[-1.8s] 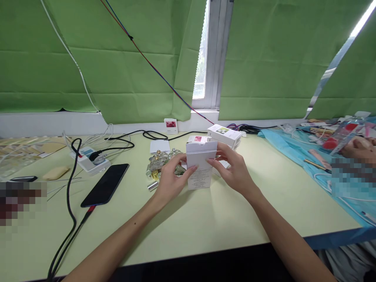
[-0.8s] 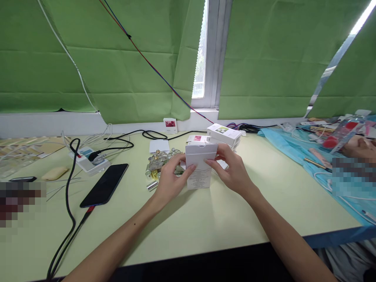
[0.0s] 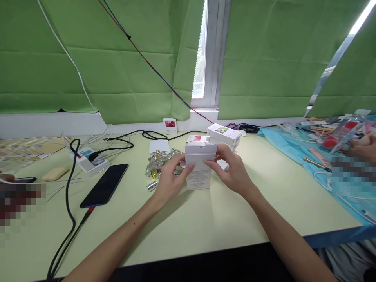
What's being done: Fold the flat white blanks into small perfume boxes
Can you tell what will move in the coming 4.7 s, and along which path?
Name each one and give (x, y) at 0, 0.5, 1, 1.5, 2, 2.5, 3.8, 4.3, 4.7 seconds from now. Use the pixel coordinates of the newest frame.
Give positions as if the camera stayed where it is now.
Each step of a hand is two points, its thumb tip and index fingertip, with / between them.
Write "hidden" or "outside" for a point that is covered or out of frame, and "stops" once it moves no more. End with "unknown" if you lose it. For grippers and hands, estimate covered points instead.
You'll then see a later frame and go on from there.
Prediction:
open white perfume box: (200, 167) (199, 168) (200, 169) (201, 170) (202, 170) (200, 172) (201, 174) stops
left hand: (192, 164)/(192, 159) (192, 163)/(194, 160) (192, 162)/(195, 159) (193, 163)/(196, 160) (191, 163)/(193, 154) (195, 169)/(192, 150) (197, 170)/(195, 158) stops
right hand: (208, 160)/(209, 155) (208, 162)/(208, 159) (207, 164)/(205, 158) (208, 163)/(208, 161) (208, 162)/(210, 162) (205, 165)/(210, 168) (206, 166)/(209, 166) (205, 166)/(206, 166) (206, 166)/(210, 169)

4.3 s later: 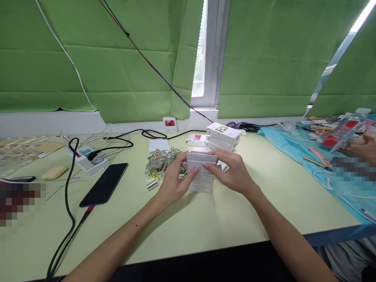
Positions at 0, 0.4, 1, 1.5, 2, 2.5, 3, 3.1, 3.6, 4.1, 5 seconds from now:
left hand: (196, 169)/(194, 157) (197, 169)/(195, 156) (197, 169)/(196, 156) (197, 169)/(196, 157) (197, 169)/(195, 158) (198, 169)/(196, 159) (197, 168)/(196, 160) (197, 168)/(196, 160) (197, 168)/(197, 164) stops
right hand: (205, 165)/(206, 165) (206, 165)/(210, 168) (207, 164)/(215, 172) (206, 164)/(215, 172) (207, 164)/(216, 171) (206, 165)/(215, 171) (206, 166)/(214, 173) (206, 167)/(213, 173) (205, 168)/(212, 174) stops

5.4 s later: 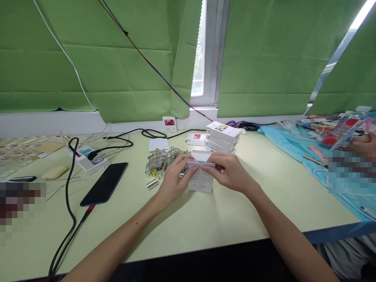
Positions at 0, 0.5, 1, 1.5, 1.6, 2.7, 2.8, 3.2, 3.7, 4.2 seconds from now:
left hand: (194, 166)/(196, 168) (194, 167)/(196, 168) (196, 167)/(197, 170) (189, 162)/(196, 174) (189, 162)/(196, 174) (192, 168)/(194, 176) (193, 168)/(194, 176) (194, 169)/(195, 175) stops
right hand: (204, 167)/(212, 174) (204, 167)/(215, 174) (204, 168)/(217, 175) (203, 171)/(212, 178) (203, 171)/(211, 178) (198, 181)/(210, 177) (198, 182)/(211, 177) (201, 172)/(212, 178) stops

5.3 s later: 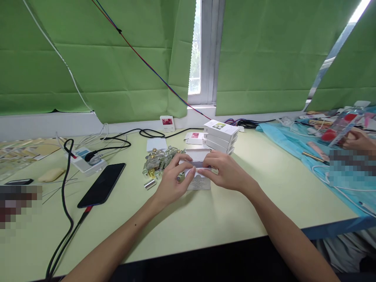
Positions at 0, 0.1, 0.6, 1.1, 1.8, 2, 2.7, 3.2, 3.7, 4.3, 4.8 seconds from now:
left hand: (192, 169)/(194, 173) (193, 169)/(194, 173) (193, 169)/(194, 173) (193, 169)/(195, 168) (193, 170)/(196, 169) (192, 169)/(194, 164) (171, 156)/(176, 154) (172, 154)/(175, 153) (158, 136)/(152, 133) (167, 146)/(152, 138) (163, 144)/(152, 137)
right hand: (198, 170)/(209, 175) (198, 170)/(209, 175) (198, 170)/(209, 176) (198, 170)/(208, 175) (199, 168)/(206, 172) (203, 160)/(207, 164) (216, 146)/(217, 143) (213, 147)/(213, 146) (211, 149)/(211, 148) stops

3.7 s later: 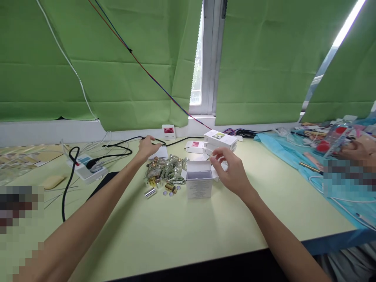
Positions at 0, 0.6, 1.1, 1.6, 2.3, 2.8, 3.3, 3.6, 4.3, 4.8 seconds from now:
open white perfume box: (199, 182) (199, 182) (199, 182) (199, 182) (200, 181) (201, 175) (201, 169) (200, 167) (204, 170) (204, 171)
plain white flat blank: (160, 153) (160, 150) (161, 151) (163, 150) (167, 147) (172, 131) (178, 129) (175, 135) (169, 135) (162, 135)
left hand: (161, 145)/(155, 141) (169, 154)/(155, 146) (165, 152)/(154, 145) unknown
right hand: (213, 158)/(213, 157) (214, 157)/(213, 159) (214, 157)/(213, 159) (213, 157)/(213, 159) (208, 167)/(208, 167) (214, 160)/(214, 164) (218, 157)/(218, 159) (223, 153)/(223, 155) (215, 151)/(211, 153) (201, 156)/(195, 156)

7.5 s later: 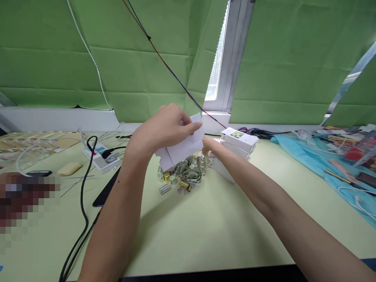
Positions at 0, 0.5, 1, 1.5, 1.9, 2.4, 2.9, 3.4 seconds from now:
plain white flat blank: (181, 146) (181, 146) (181, 146) (183, 149) (205, 185) (210, 208) (214, 208) (214, 211)
printed white carton blank with pink picture: hidden hidden hidden (208, 127) (229, 138) (232, 145) (224, 164) (220, 171)
left hand: (198, 129)/(187, 141) (198, 129)/(185, 143) (198, 127)/(187, 141) (199, 126)/(188, 141) (223, 166)/(211, 171) (215, 197)/(208, 199) (216, 190)/(214, 195) (213, 178)/(210, 164)

